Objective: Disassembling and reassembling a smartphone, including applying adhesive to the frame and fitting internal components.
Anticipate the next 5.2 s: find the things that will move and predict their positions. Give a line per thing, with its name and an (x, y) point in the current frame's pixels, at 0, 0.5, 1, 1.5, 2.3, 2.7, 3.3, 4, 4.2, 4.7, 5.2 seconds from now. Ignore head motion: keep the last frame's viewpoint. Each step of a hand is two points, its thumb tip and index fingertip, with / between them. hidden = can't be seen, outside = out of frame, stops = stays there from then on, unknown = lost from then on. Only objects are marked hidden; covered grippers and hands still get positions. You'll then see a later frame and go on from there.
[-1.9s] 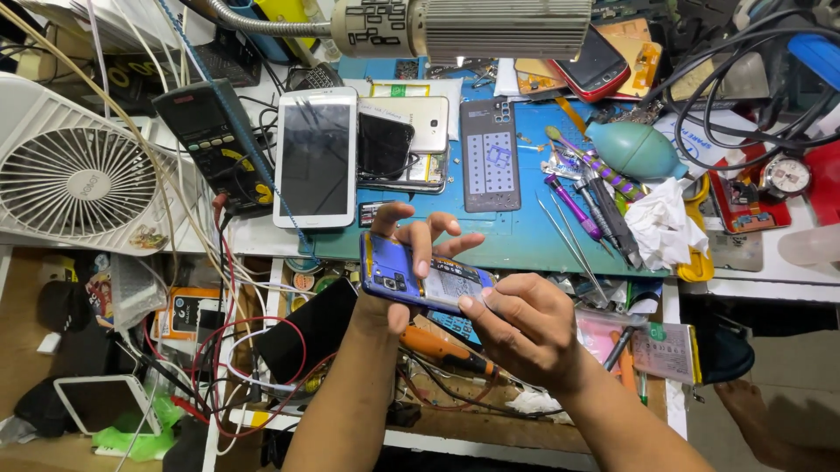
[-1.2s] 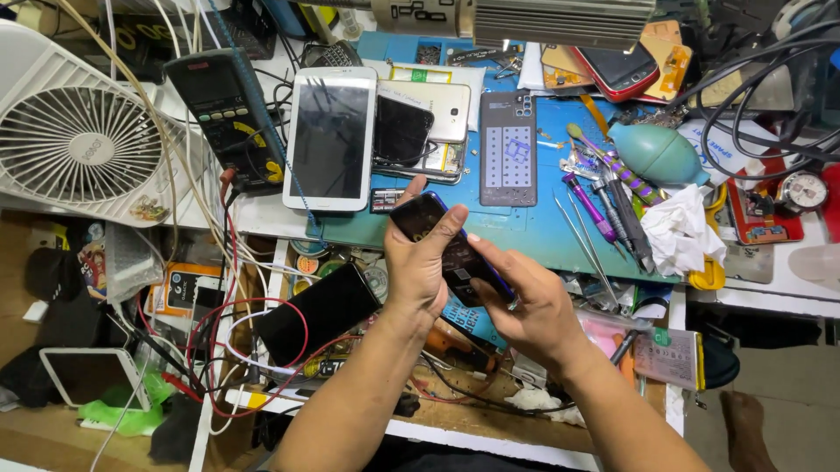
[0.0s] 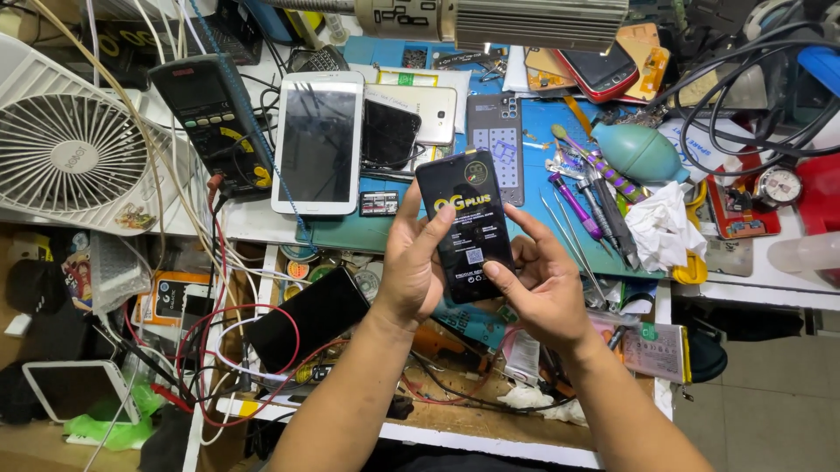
blue smartphone without back cover: (466, 226) (465, 226) (465, 226) (448, 244) (414, 234) (418, 240) (443, 240) (429, 239) (438, 273) (447, 272) (447, 270)
dark precision screwdriver with silver cap: (605, 214) (605, 214) (605, 214) (605, 214) (605, 214) (598, 189) (595, 158) (509, 148) (540, 161) (583, 266) (563, 271)
small blue SIM tray: (504, 152) (504, 152) (504, 152) (504, 152) (504, 152) (504, 152) (504, 152) (493, 149) (498, 162) (510, 264) (507, 266)
left hand: (448, 207)/(432, 164) (456, 209)/(409, 165) (451, 210)/(412, 164) (450, 228)/(458, 185) (392, 202)/(450, 176) (389, 207)/(454, 187) (417, 210)/(467, 211) (435, 244)/(456, 192) (436, 250)/(441, 219) (459, 254)/(479, 250) (462, 257)/(482, 250)
right hand: (491, 266)/(509, 205) (491, 265)/(508, 207) (492, 264)/(514, 206) (496, 377)/(534, 350) (628, 259)/(630, 262) (593, 212)/(604, 219) (605, 150)/(608, 149) (509, 161)/(510, 145) (511, 170)/(514, 161) (524, 271)/(524, 266) (522, 275)/(515, 276)

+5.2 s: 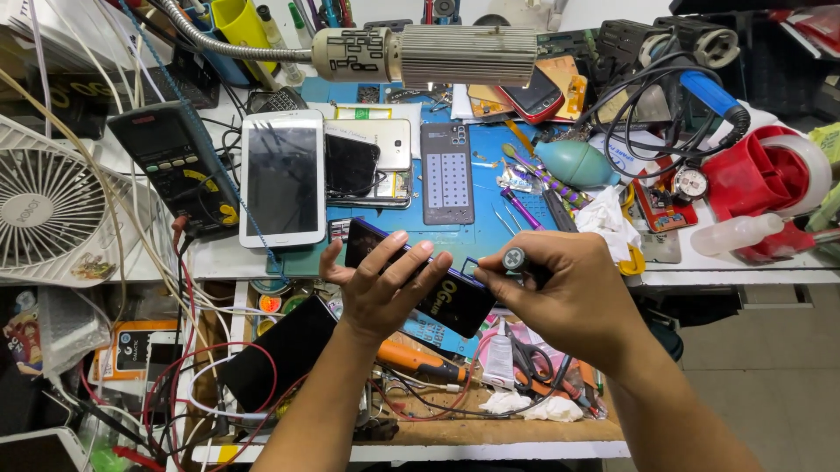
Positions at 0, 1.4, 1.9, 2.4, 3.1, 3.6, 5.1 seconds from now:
blue smartphone without back cover: (420, 279) (428, 305) (424, 296) (431, 281) (436, 278) (439, 276) (424, 286)
dark precision screwdriver with silver cap: (520, 265) (571, 265) (520, 262) (516, 269) (527, 263) (537, 244) (497, 274)
small blue SIM tray: (472, 267) (488, 244) (446, 228) (455, 224) (467, 227) (470, 223) (446, 228)
left hand: (433, 266)/(450, 257) (434, 269)/(435, 243) (429, 290)/(461, 266) (453, 271)/(463, 265) (474, 271)/(468, 265) (473, 272)/(474, 263) (424, 254)/(438, 254)
right hand: (486, 274)/(480, 275) (499, 253)/(509, 231) (445, 235)/(451, 228) (460, 230)/(467, 229) (472, 237)/(482, 233) (473, 229)/(483, 225) (450, 242)/(452, 232)

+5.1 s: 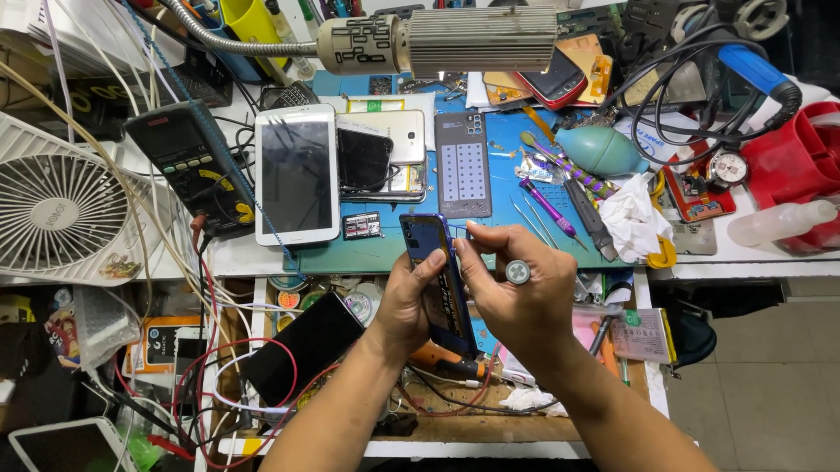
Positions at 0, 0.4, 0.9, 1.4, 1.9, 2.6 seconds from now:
blue smartphone without back cover: (438, 285) (436, 281) (429, 274) (433, 274) (431, 270) (425, 234)
dark precision screwdriver with silver cap: (513, 274) (511, 276) (472, 296) (472, 297) (468, 292) (543, 209)
left hand: (438, 252)/(453, 251) (445, 251)/(453, 238) (438, 243)/(446, 235) (435, 239)/(448, 233) (431, 240)/(447, 216) (430, 236)/(420, 212)
right hand: (464, 240)/(466, 231) (458, 246)/(458, 227) (442, 273)/(437, 245) (447, 279)/(440, 236) (436, 279)/(432, 233) (534, 202)/(555, 174)

